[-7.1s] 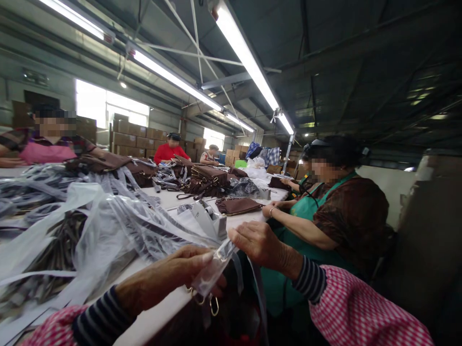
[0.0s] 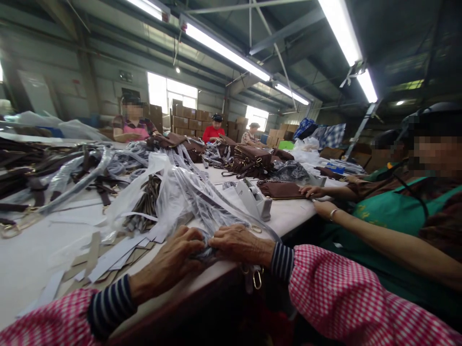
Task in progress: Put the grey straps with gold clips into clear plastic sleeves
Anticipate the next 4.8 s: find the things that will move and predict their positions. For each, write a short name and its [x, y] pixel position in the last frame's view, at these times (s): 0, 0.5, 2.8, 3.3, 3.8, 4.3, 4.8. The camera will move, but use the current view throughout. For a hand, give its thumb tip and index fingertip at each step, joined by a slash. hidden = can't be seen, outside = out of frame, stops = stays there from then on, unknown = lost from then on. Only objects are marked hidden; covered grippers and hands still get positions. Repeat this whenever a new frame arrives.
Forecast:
grey strap with gold clips in clear sleeve: [205, 248] [197, 251] hidden hidden [205, 222] [208, 222] [210, 223]
tan and white paper strip: hidden hidden [107, 260] [139, 215] [234, 250] [230, 248] [228, 243]
left hand: [201, 261]/[207, 255] [186, 265]/[203, 254] [218, 237]/[219, 233] [222, 237]/[218, 239] [211, 209]/[208, 222] [215, 214]/[209, 223] [218, 216]/[211, 225]
right hand: [216, 254]/[215, 250] [212, 252]/[202, 247] [122, 255]/[126, 256] [138, 213]/[139, 220] [226, 243]/[232, 252] [216, 231]/[219, 238] [228, 245]/[223, 230]

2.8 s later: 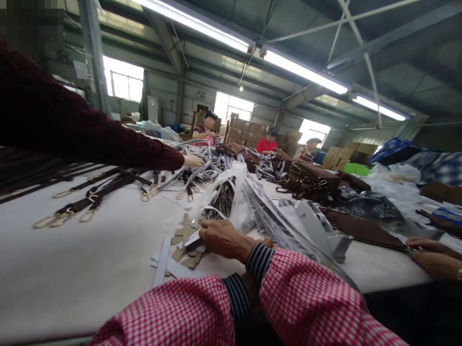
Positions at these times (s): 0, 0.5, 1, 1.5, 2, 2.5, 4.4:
grey strap with gold clips in clear sleeve: hidden hidden [281, 239] [283, 239] [285, 241] [284, 251] hidden
tan and white paper strip: [195, 239] [227, 212] [315, 283] [309, 278] [302, 271] [290, 272] hidden
left hand: [281, 257]/[282, 253] [292, 260]/[285, 260] [290, 227]/[282, 239] [293, 233]/[282, 240] [297, 237]/[285, 244] [286, 264]/[281, 264] unknown
right hand: [204, 240]/[206, 242] [227, 210]/[227, 216] [306, 271]/[309, 284] [293, 252]/[293, 261] [302, 273]/[297, 254] [293, 273]/[286, 272] unknown

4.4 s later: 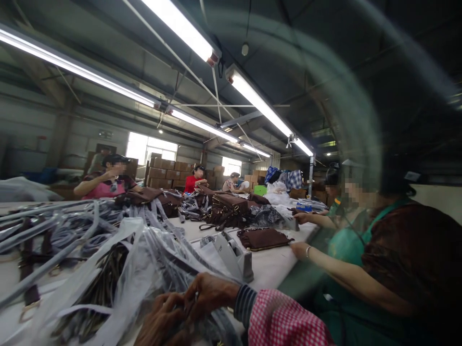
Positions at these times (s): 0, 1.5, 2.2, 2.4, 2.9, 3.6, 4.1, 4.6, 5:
grey strap with gold clips in clear sleeve: hidden [183, 316] [172, 307] [173, 304] [188, 300] [188, 299] [182, 283] [188, 286] [187, 288]
tan and white paper strip: hidden hidden [175, 294] [176, 294] [187, 300] [186, 301] [184, 282] [190, 283] [188, 286]
small piece of clear tape: hidden hidden hidden hidden hidden [247, 250] [256, 274] [194, 286] [190, 288]

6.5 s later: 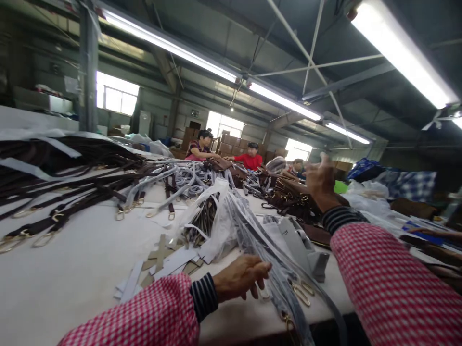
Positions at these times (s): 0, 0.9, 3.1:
left hand: [278, 265]/[269, 283] [250, 271]/[247, 274] outside
right hand: [292, 165]/[290, 162] [262, 238]/[261, 238] unknown

